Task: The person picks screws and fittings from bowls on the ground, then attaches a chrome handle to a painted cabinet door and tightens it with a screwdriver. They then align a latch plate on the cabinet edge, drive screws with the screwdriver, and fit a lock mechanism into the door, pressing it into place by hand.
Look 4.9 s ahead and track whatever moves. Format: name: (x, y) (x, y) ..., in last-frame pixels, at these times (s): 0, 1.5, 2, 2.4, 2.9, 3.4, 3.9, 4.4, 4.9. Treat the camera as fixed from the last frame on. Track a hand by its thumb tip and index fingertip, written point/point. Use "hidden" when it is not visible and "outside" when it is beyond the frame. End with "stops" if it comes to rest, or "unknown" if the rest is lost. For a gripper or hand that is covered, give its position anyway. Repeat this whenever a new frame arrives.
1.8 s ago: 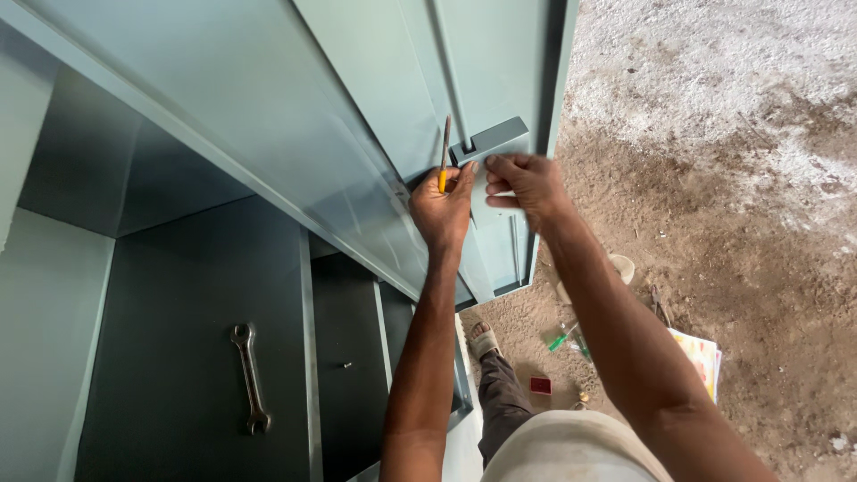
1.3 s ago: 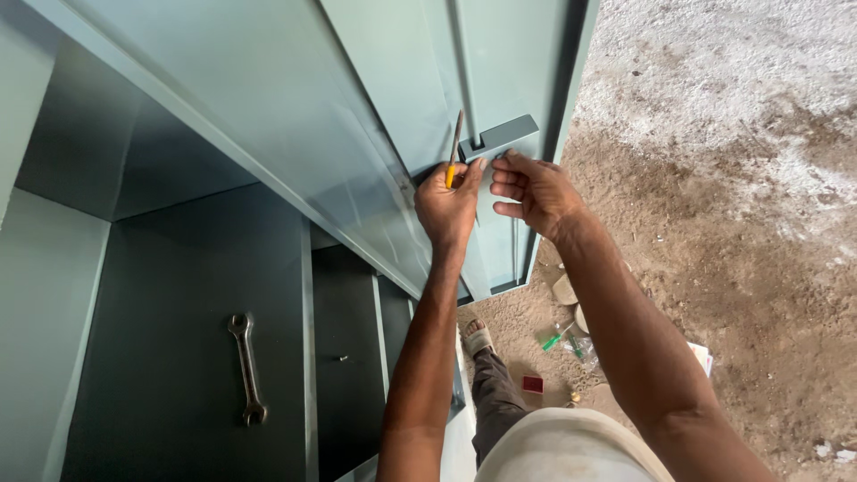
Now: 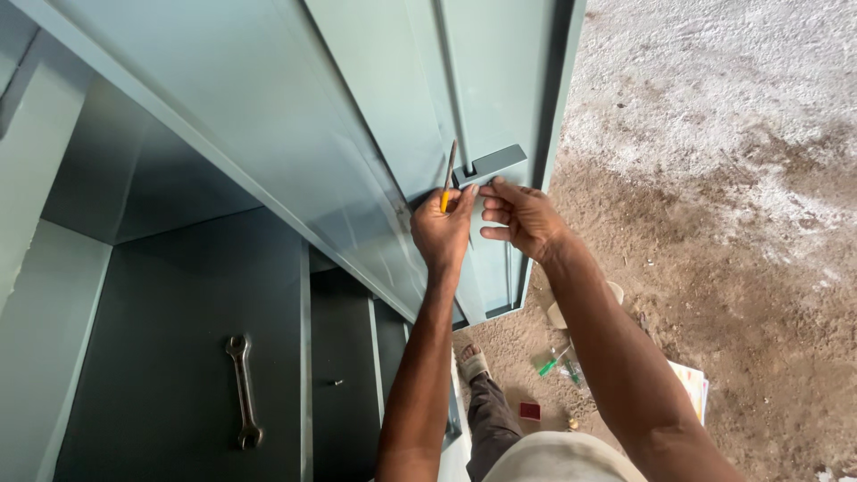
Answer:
grey metal lock cover box: (493, 171) (492, 172) (493, 172) (492, 172) (499, 192) (459, 309) (361, 360) (340, 343) (336, 350)
green and yellow screwdriver: (445, 198) (445, 198) (446, 199) (451, 206) (462, 232) (407, 308) (463, 418) (438, 433) (367, 362)
left hand: (474, 186)/(464, 198) (474, 187)/(464, 198) (473, 187)/(463, 199) (474, 189)/(460, 199) (479, 206)/(462, 199) (422, 291)/(412, 288) (420, 386)/(421, 384) (434, 422)/(413, 412) (383, 375)/(366, 350)
right hand: (494, 178)/(481, 189) (495, 175)/(484, 193) (490, 185)/(489, 193) (488, 186)/(493, 192) (530, 192)/(537, 193) (472, 306)/(474, 296) (406, 410)/(392, 422) (355, 410)/(335, 409) (415, 325)/(410, 315)

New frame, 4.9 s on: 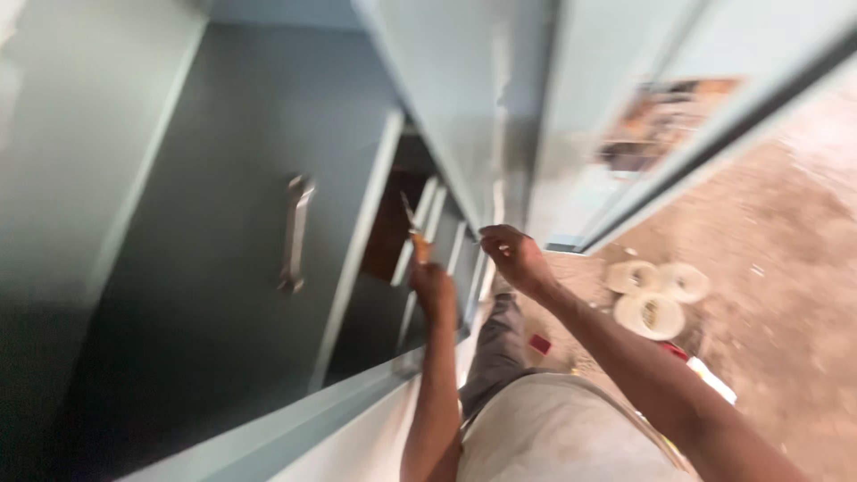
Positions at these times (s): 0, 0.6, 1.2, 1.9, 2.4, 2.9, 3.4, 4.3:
green and yellow screwdriver: (420, 249) (395, 256) (397, 243) stops
left hand: (430, 266)/(423, 236) (415, 216)/(392, 196) (551, 184)/(551, 165) (575, 129)/(577, 114) (616, 159)/(621, 143) (677, 140)/(668, 124) (659, 111)/(665, 109) (665, 141)/(660, 128)
right hand: (483, 236)/(481, 224) (683, 115)/(699, 103) (628, 122)/(632, 121) (637, 133)/(631, 123) (723, 128)/(701, 139) (651, 168)/(657, 146) (669, 128)/(655, 141) (706, 140)/(684, 154)

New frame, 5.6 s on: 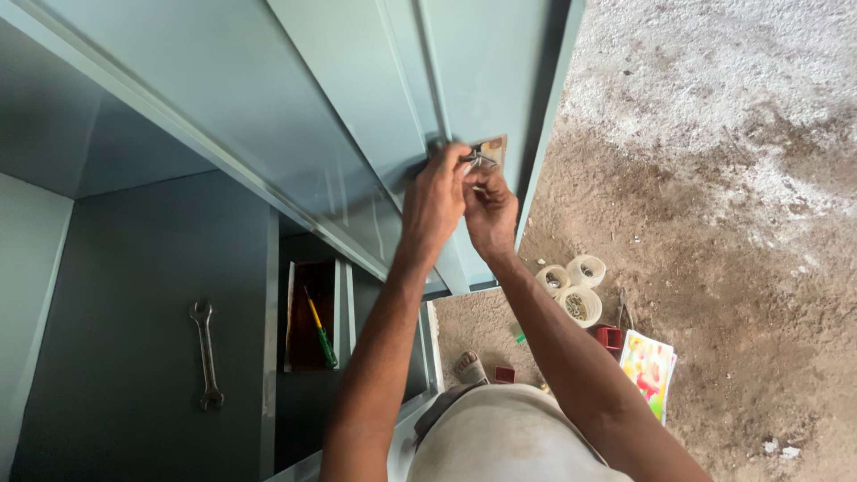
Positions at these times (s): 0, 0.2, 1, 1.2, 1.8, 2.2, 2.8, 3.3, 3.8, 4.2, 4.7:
left hand: (465, 167)/(467, 151) (474, 178)/(459, 167) (460, 174)/(454, 175) (478, 170)/(472, 172) (460, 170)/(445, 169) (485, 162)/(476, 159) (462, 173)/(457, 167) (458, 171)/(459, 152) (471, 188)/(471, 179) (439, 193)/(441, 180) (457, 197)/(456, 186)
right hand: (458, 177)/(462, 169) (477, 181)/(491, 168) (485, 180)/(489, 179) (491, 181)/(494, 180) (482, 184)/(478, 184) (490, 173)/(481, 179) (475, 174)/(469, 177) (466, 186)/(461, 183) (448, 209)/(451, 198) (439, 213)/(442, 206) (475, 186)/(486, 179)

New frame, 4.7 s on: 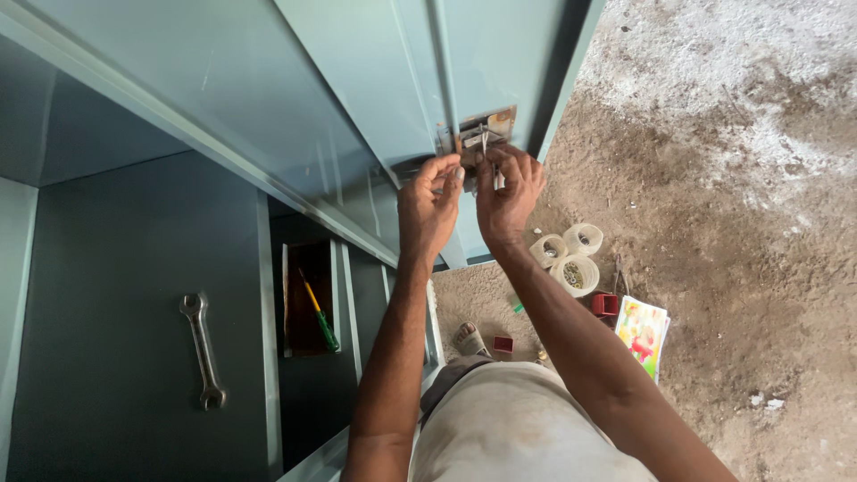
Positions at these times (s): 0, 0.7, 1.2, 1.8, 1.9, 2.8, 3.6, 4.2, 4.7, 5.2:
left hand: (460, 169)/(457, 158) (470, 143)/(489, 148) (459, 136)/(467, 137) (500, 149)/(507, 150) (498, 142)/(504, 137) (481, 136)/(481, 135) (479, 186)/(472, 157) (458, 152)/(465, 152) (469, 168)/(464, 157) (470, 157)/(482, 125)
right hand: (478, 156)/(490, 148) (478, 175)/(478, 169) (466, 162)/(470, 158) (518, 136)/(515, 144) (511, 126)/(507, 135) (467, 170)/(460, 175) (481, 160)/(485, 159) (491, 169)/(496, 161) (477, 166)/(482, 154) (475, 164)/(478, 148)

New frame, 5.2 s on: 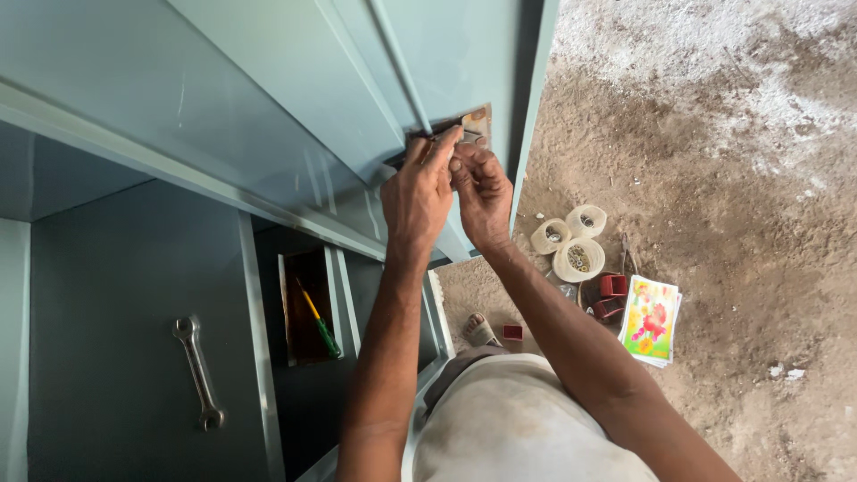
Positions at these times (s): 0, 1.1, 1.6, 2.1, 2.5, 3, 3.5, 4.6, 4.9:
left hand: (447, 157)/(456, 124) (461, 136)/(452, 135) (459, 148)/(445, 128) (448, 146)/(436, 132) (440, 151)/(445, 122) (435, 137)/(437, 109) (446, 128)/(428, 111) (192, 280)/(183, 254) (165, 316)/(155, 312)
right hand: (455, 163)/(456, 146) (460, 166)/(451, 148) (486, 147)/(481, 131) (451, 137)/(454, 125) (446, 146)/(455, 137) (436, 136)/(441, 132) (409, 141)/(420, 136) (425, 329)/(418, 320) (482, 321)/(489, 324)

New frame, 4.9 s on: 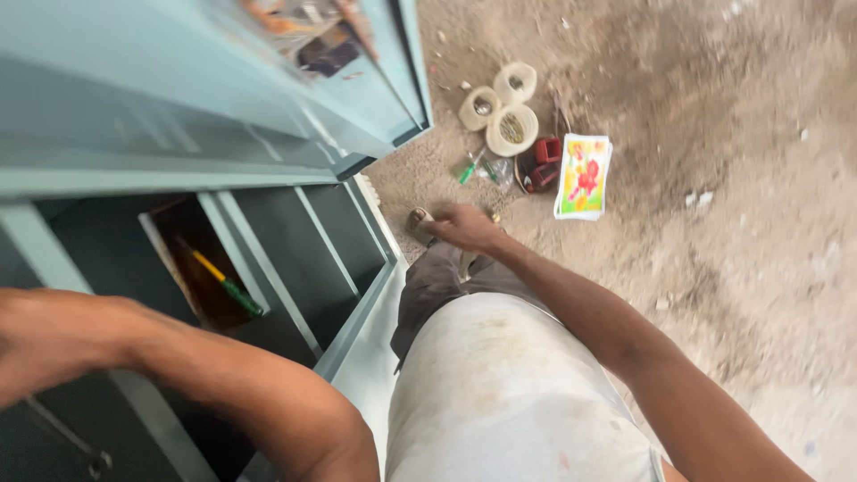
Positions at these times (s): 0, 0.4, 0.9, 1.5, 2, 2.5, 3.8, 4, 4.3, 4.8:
left hand: outside (458, 175)/(474, 160) (495, 209)/(494, 203) (495, 204)/(496, 200) (491, 200)/(500, 192) (490, 200)/(499, 194) (502, 179)/(503, 179) (495, 179)/(497, 179) (480, 154)/(480, 169) (476, 126)/(469, 116)
right hand: (419, 228)/(429, 227) (538, 246)/(542, 252) (575, 238)/(577, 237) (503, 184)/(505, 180) (499, 190)/(503, 186) (501, 193)/(506, 192) (510, 184)/(516, 181) (506, 175)/(509, 178) (498, 157)/(502, 153) (480, 161)/(477, 151)

